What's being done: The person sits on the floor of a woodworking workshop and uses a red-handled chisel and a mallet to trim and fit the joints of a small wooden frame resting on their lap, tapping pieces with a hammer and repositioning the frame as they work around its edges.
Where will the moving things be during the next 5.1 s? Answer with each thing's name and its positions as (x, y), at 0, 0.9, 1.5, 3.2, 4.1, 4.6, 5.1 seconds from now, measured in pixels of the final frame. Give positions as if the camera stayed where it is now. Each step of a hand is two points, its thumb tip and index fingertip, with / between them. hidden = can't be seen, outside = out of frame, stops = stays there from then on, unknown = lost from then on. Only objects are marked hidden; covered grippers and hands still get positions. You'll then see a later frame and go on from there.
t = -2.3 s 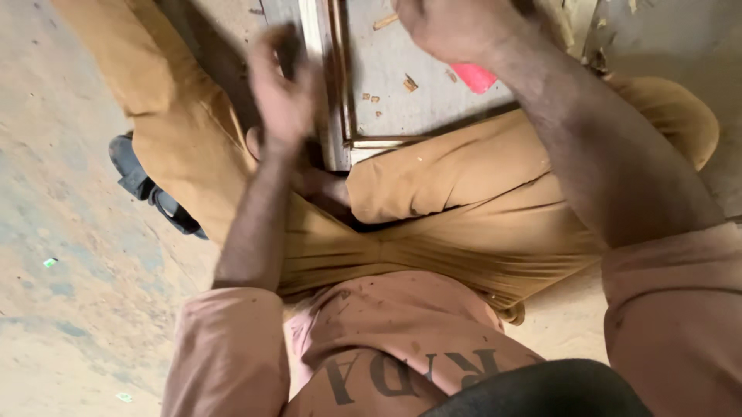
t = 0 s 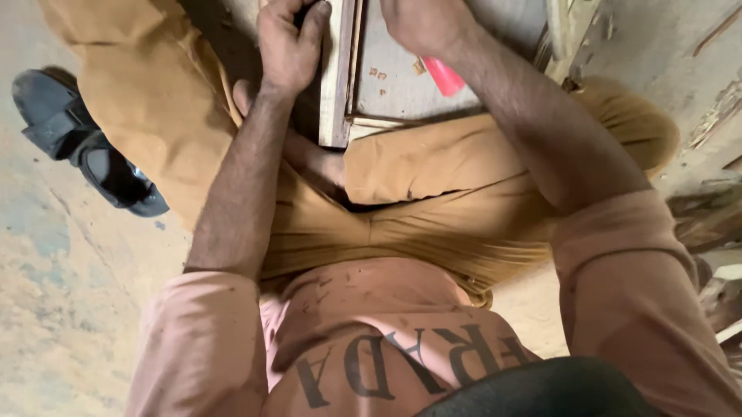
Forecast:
red-handled chisel: (422, 49) (414, 108) (426, 47) outside outside outside outside
wooden-handled hammer: (559, 21) (559, 21) (559, 21) hidden hidden (625, 31) (556, 84)
small wooden frame: (446, 29) (446, 25) (449, 14) (446, 38) stops
left hand: (323, 6)/(321, 1) (320, 2)/outside (343, 129)/(342, 117) outside/(434, 12) outside outside outside
right hand: (382, 4)/(390, 10) (400, 113)/(384, 108) (387, 41)/(393, 27) (482, 33)/outside unknown

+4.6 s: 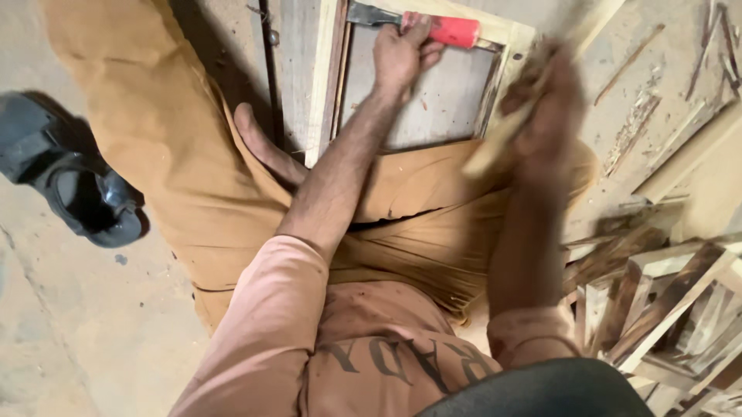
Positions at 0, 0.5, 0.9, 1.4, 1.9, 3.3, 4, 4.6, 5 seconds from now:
red-handled chisel: (413, 23) (412, 20) (403, 30) (404, 19) (402, 20) (308, 159) (308, 159) (319, 172) (410, 97)
wooden-handled hammer: (547, 79) (501, 121) (468, 132) (452, 140) (441, 144) (483, 139) (476, 136) (453, 139) (471, 128)
small wooden frame: (415, 87) (415, 87) (415, 87) (415, 87) (415, 87) (387, 91) (399, 86) (412, 81) (412, 81)
left hand: (428, 12)/(430, 28) (419, 11)/(433, 21) (406, 19)/(421, 28) (404, 9)/(421, 17) (401, 9)/(417, 15) (298, 68)/(308, 27) unknown
right hand: (562, 54)/(542, 56) (510, 104)/(502, 107) (475, 118)/(470, 109) (456, 120)/(450, 116) (445, 121)/(440, 119) (461, 124)/(453, 122) (460, 125)/(453, 120) (441, 119)/(440, 117) (465, 106)/(458, 109)

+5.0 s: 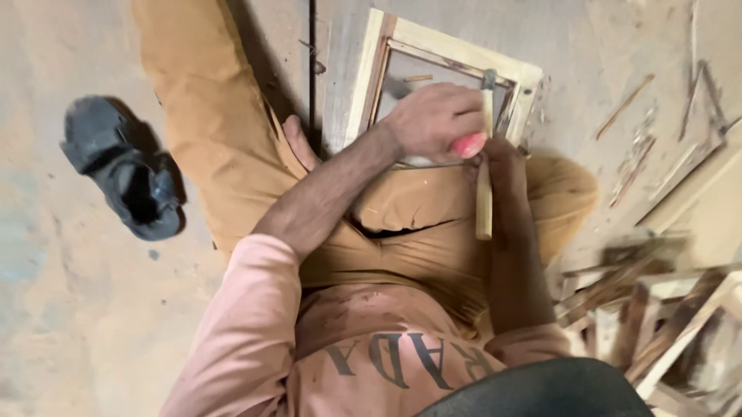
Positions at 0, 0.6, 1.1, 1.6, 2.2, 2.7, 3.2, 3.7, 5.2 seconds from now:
red-handled chisel: (435, 119) (443, 71) (451, 59) (440, 80) (409, 19) (390, 22) (403, 33) (396, 12) (357, 91)
wooden-handled hammer: (486, 153) (488, 167) (490, 159) (496, 162) (483, 152) (473, 154) (512, 107) (464, 120) (478, 173)
left hand: (467, 145)/(469, 124) (480, 106)/(470, 101) (479, 66)/(475, 29) (485, 89)/(473, 78) (434, 40)/(431, 15) (411, 31)/(405, 22) (415, 50)/(417, 31) (420, 28)/(419, 12) (377, 94)/(366, 74)
right hand: (480, 134)/(473, 137) (481, 146)/(478, 137) (483, 145)/(483, 133) (490, 143)/(486, 131) (474, 141)/(474, 137) (460, 150)/(464, 126) (481, 126)/(517, 83) (452, 131)/(467, 80) (464, 167)/(475, 141)

